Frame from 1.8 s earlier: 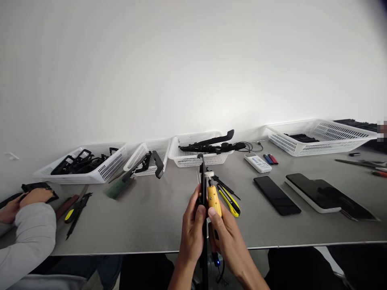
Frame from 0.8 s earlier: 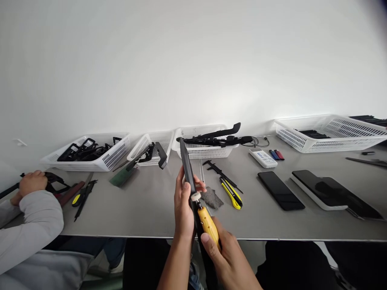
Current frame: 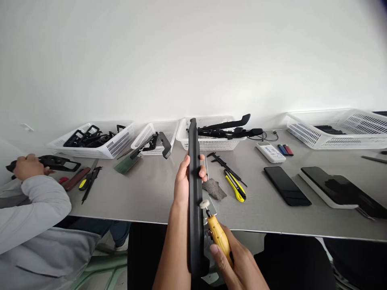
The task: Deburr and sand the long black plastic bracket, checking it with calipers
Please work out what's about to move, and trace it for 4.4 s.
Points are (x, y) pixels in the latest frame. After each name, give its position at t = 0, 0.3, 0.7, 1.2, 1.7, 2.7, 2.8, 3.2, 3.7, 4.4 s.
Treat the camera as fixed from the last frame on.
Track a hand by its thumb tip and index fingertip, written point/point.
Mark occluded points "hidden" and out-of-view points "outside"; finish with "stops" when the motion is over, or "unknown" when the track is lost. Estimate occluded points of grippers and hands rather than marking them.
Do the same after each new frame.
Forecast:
long black plastic bracket: (195, 197) (198, 196) (204, 200) (203, 203) (204, 207) (199, 203) (197, 203) (195, 204) (204, 203) (205, 208)
yellow rotary tool: (218, 235) (217, 244) (219, 203) (219, 198) (224, 186) (213, 218) (212, 226) (217, 253) (229, 199) (233, 188)
left hand: (191, 154)/(197, 154) (195, 155)/(201, 158) (202, 164)/(215, 169) (202, 167)/(209, 165) (208, 177)/(212, 161) (195, 173)/(200, 162) (192, 170)/(197, 161) (186, 166)/(194, 161) (200, 184)/(206, 172) (207, 192)/(213, 179)
right hand: (212, 246)/(208, 224) (210, 252)/(205, 229) (210, 215)/(211, 219) (210, 206)/(211, 213) (217, 191)/(215, 207) (206, 227)/(207, 235) (206, 236)/(208, 244) (212, 263)/(215, 266) (222, 207)/(226, 221) (225, 194)/(224, 202)

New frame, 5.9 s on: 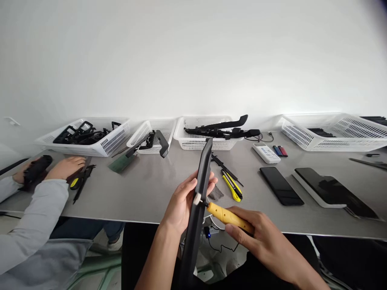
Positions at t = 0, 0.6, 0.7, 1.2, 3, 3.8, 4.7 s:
long black plastic bracket: (197, 213) (195, 214) (195, 215) (201, 216) (195, 217) (194, 226) (186, 215)
yellow rotary tool: (227, 217) (224, 250) (223, 246) (224, 205) hidden (212, 220) (206, 238)
left hand: (198, 178)/(208, 172) (187, 165)/(193, 159) (187, 166)/(193, 160) (199, 179)/(208, 174) (178, 174)/(180, 165) (184, 190)/(190, 184) (171, 182)/(176, 174)
right hand: (223, 223)/(233, 233) (228, 257)/(230, 257) (228, 255)/(229, 257) (223, 214)/(235, 226) unknown

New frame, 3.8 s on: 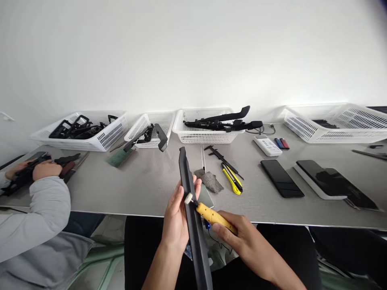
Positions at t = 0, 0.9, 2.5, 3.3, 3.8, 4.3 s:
long black plastic bracket: (193, 219) (185, 209) hidden (177, 188) (178, 192) (191, 187)
yellow rotary tool: (213, 217) (208, 233) (225, 177) (227, 179) stops
gray cloth: (209, 180) (209, 180) (209, 180) (209, 175) (197, 212) (225, 204)
left hand: (183, 184)/(190, 178) (170, 176)/(175, 168) unknown
right hand: (210, 224)/(223, 238) (221, 255)/(206, 214) (218, 197)/(211, 189) (211, 180)/(208, 181) (198, 210)/(196, 212) (217, 208)/(215, 210)

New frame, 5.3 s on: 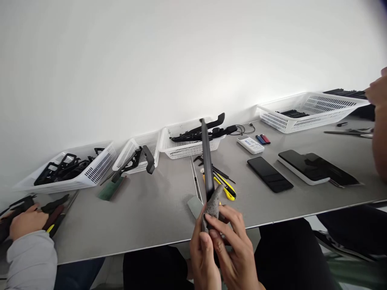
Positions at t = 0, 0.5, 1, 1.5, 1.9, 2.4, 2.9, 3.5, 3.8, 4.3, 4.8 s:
long black plastic bracket: (209, 187) (200, 193) (176, 215) (197, 225) (186, 234) (182, 221) (184, 216) (155, 218) (150, 206) (189, 221) (188, 225)
gray cloth: (212, 208) (201, 193) (185, 231) (196, 202) (203, 177) (188, 235) (194, 242) (215, 261) (208, 206) (187, 206) (179, 206)
left hand: (200, 232)/(205, 211) (203, 248)/(200, 223) (154, 216)/(179, 187) (192, 232)/(194, 212) (177, 225)/(186, 207) (162, 200)/(168, 190) (172, 204)/(185, 191) (115, 205)/(123, 189) (119, 194)/(131, 179) (181, 201)/(192, 195) (180, 211)/(193, 213)
right hand: (214, 230)/(203, 218) (203, 210)/(193, 196) (193, 241)/(181, 241) (197, 223)/(183, 215) (203, 174)/(198, 175) (186, 224)/(187, 226) (196, 222)/(193, 226) (221, 244)/(214, 252) (214, 199)/(212, 198) (191, 199)/(183, 196) (187, 196)/(187, 197)

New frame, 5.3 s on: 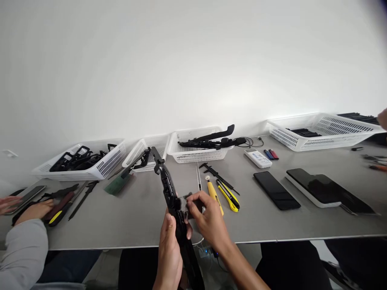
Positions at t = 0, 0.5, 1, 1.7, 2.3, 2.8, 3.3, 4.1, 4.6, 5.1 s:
long black plastic bracket: (180, 226) (166, 227) (175, 220) (158, 228) (172, 209) (186, 209) (185, 211) (181, 216) (181, 214) (178, 207)
gray cloth: (186, 203) (182, 182) (196, 186) stops
black calipers: (217, 176) (217, 176) (217, 176) (215, 173) (221, 170) (221, 197) (226, 200) (223, 203) (224, 202) (222, 198)
left hand: (168, 213)/(176, 208) (156, 216)/(160, 202) (166, 208)/(171, 203) (167, 234)/(170, 219) (180, 207)/(182, 199) (186, 211)/(188, 199) (192, 214)/(194, 202) (196, 219)/(196, 206) (193, 219)/(196, 204) (192, 212)/(192, 198)
right hand: (187, 201)/(186, 206) (189, 195)/(182, 188) (188, 256)/(187, 255) (220, 177)/(222, 173) (226, 174)/(228, 178) (229, 196)/(248, 200) (236, 201)/(259, 202) (232, 203)/(259, 204) (231, 204)/(259, 201) (226, 201)/(257, 195)

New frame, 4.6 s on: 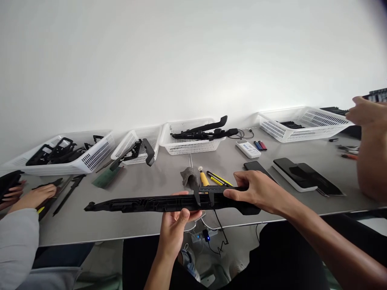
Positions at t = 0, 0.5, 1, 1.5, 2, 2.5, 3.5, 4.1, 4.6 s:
long black plastic bracket: (174, 203) (171, 197) (174, 197) (171, 201) (170, 203) (170, 202) (173, 200) (181, 206) (201, 208)
black calipers: (216, 190) (214, 186) (214, 191) (217, 183) (217, 187) (219, 187) (217, 191) (221, 184) (204, 198)
left hand: (186, 207)/(189, 194) (184, 201)/(185, 188) (186, 201)/(188, 188) (187, 204)/(188, 190) (186, 206)/(187, 191) (187, 206)/(188, 192) (184, 204)/(187, 191) (206, 215)/(203, 202) (229, 220)/(227, 203)
right hand: (222, 191)/(248, 188) (218, 189)/(247, 183) (220, 192)/(219, 192) (226, 187)/(228, 187) (222, 193)/(237, 191) (226, 193)/(236, 193) (221, 198)/(234, 198) (218, 190)/(229, 194) (205, 202)/(221, 205)

